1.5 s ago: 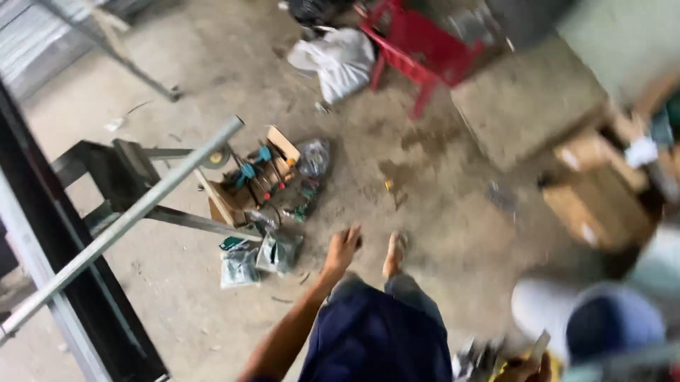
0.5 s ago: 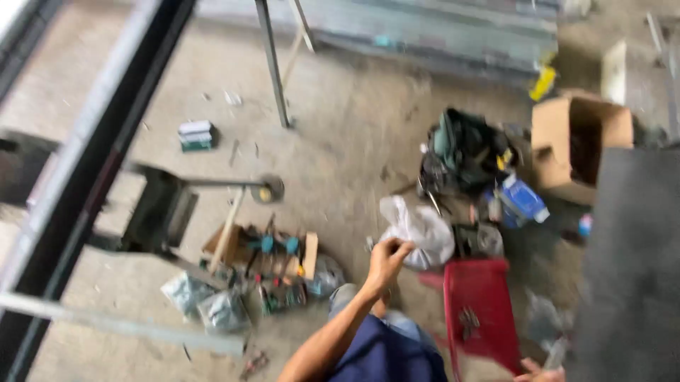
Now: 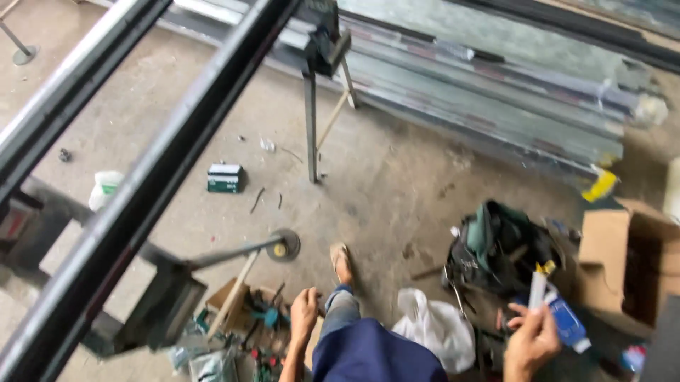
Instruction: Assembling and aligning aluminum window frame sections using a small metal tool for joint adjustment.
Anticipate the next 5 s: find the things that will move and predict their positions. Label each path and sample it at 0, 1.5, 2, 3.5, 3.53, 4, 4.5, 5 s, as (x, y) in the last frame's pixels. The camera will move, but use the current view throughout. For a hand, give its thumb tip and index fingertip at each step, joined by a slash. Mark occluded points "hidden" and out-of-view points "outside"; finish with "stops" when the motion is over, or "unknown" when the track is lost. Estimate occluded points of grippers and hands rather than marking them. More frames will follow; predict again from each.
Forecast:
thin flat metal blade: (538, 293) outside outside outside stops
left hand: (312, 286)/(318, 294) outside outside outside stops
right hand: (537, 308)/(536, 298) outside outside outside stops

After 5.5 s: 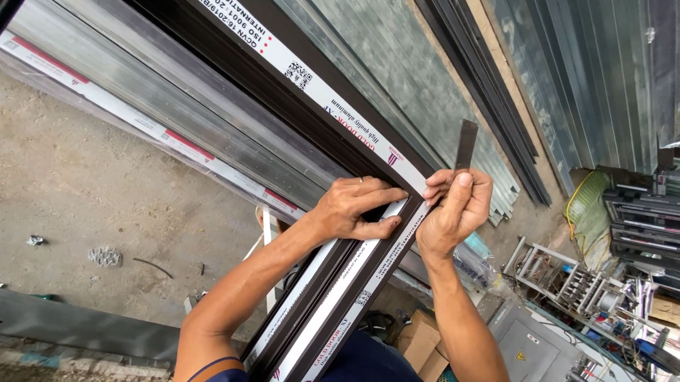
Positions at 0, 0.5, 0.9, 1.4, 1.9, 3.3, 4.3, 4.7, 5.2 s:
thin flat metal blade: (465, 149) (464, 148) (466, 147) (463, 148) (459, 148) (451, 143) (445, 139) (448, 144) (453, 142)
left hand: (397, 218)/(406, 198) (398, 217)/(409, 196) (398, 200)/(402, 195) (396, 201)/(401, 196) (402, 204)/(399, 199) (408, 191)/(396, 205) (401, 187)/(391, 204) (386, 202)/(395, 199) (401, 202)/(402, 196)
right hand: (472, 174)/(456, 176) (471, 174)/(456, 176) (472, 174)/(457, 175) (469, 174)/(453, 176) (467, 175)/(452, 176) (461, 169)/(448, 171) (456, 166)/(442, 167) (459, 171)/(445, 171) (463, 169)/(449, 170)

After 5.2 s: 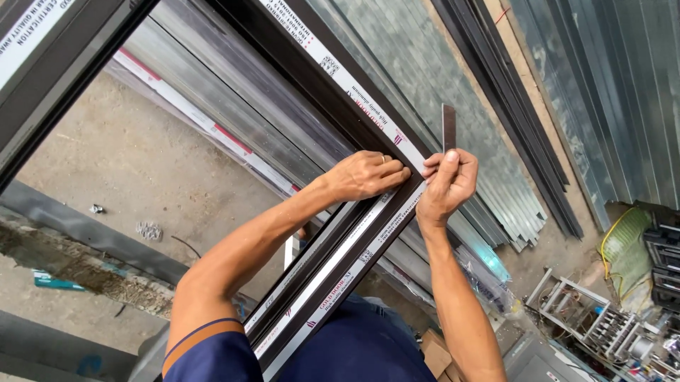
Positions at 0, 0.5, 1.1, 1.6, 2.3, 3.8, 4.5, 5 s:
thin flat metal blade: (448, 131) (447, 130) (451, 130) (405, 223) (382, 203) hidden outside outside
short black rubber seal piece: hidden hidden (374, 200) (367, 200) (357, 208) (233, 245) hidden hidden
left hand: (403, 179)/(405, 175) (394, 183)/(400, 174) (369, 197)/(369, 200) (358, 191)/(356, 195) (346, 195)/(347, 198) (259, 249)/(263, 254) outside outside
right hand: (456, 153)/(445, 154) (456, 150)/(444, 152) (457, 153)/(446, 153) (433, 217)/(424, 215) (398, 207)/(390, 205) (263, 254)/(256, 247) outside outside

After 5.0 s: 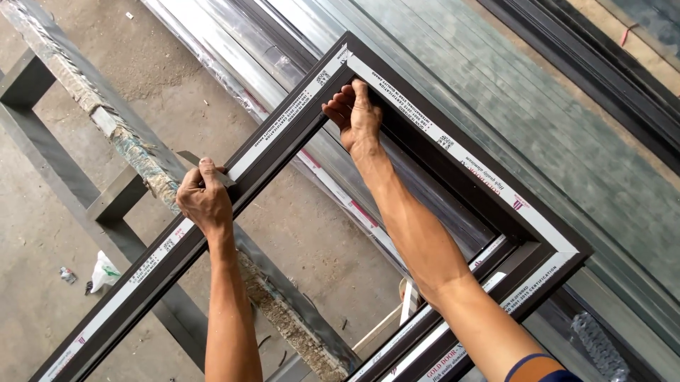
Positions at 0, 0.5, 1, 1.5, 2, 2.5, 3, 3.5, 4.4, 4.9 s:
thin flat metal blade: (198, 162) (196, 162) (196, 163) (186, 167) (263, 137) (339, 107) (333, 114) (363, 95) (433, 51) hidden
short black rubber seal piece: hidden hidden hidden hidden hidden (327, 129) (322, 135) (329, 152) hidden hidden
left hand: (204, 161)/(223, 173) (204, 163)/(221, 174) (203, 164)/(221, 177) (190, 169)/(216, 172) (376, 190)/(372, 177) (334, 125)/(332, 131) (326, 140)/(330, 150) (341, 152)/(341, 161) (327, 111)/(290, 127) outside
right hand: (355, 80)/(346, 89) (358, 84)/(352, 94) (350, 92)/(352, 102) (345, 183)/(347, 191) (379, 206)/(377, 202) (364, 101)/(354, 105) (359, 99)/(352, 105) (349, 109)/(343, 114) (434, 74)/(427, 72) (495, 211)/(494, 209)

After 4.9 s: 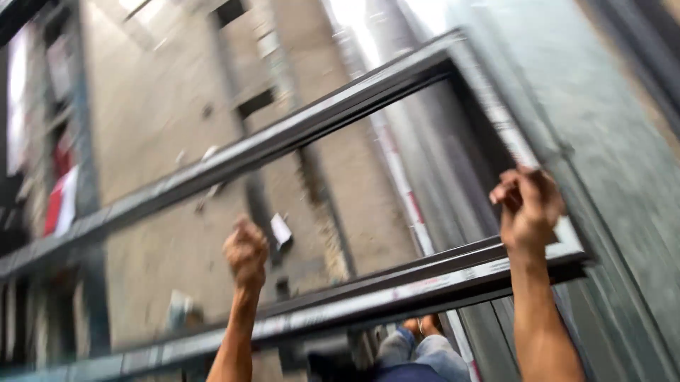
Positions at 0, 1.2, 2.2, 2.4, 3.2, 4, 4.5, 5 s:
left hand: (239, 224)/(255, 250) outside outside outside outside unknown
right hand: (520, 171)/(520, 171) outside outside outside outside outside outside outside

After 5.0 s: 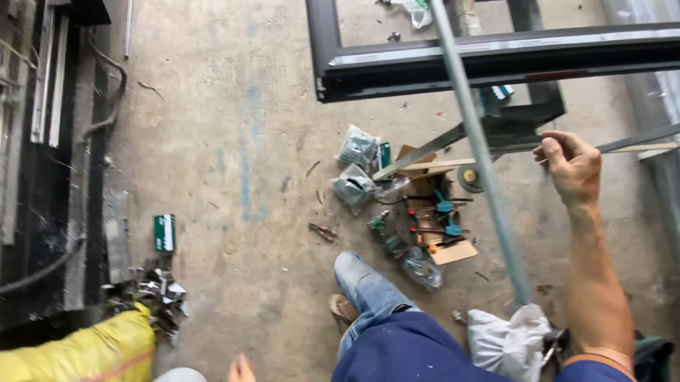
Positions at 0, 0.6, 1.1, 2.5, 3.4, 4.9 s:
long gray metal bar: (475, 138) (446, 33) (435, 9) (417, 19) (362, 13) (341, 33)
left hand: (231, 333)/(238, 337) (184, 160)/(186, 165) outside outside outside outside
right hand: (545, 138)/(541, 135) (442, 12)/(448, 37) outside/(428, 17) (424, 5)/(424, 19) (363, 13)/(380, 51) (340, 42)/(360, 49)

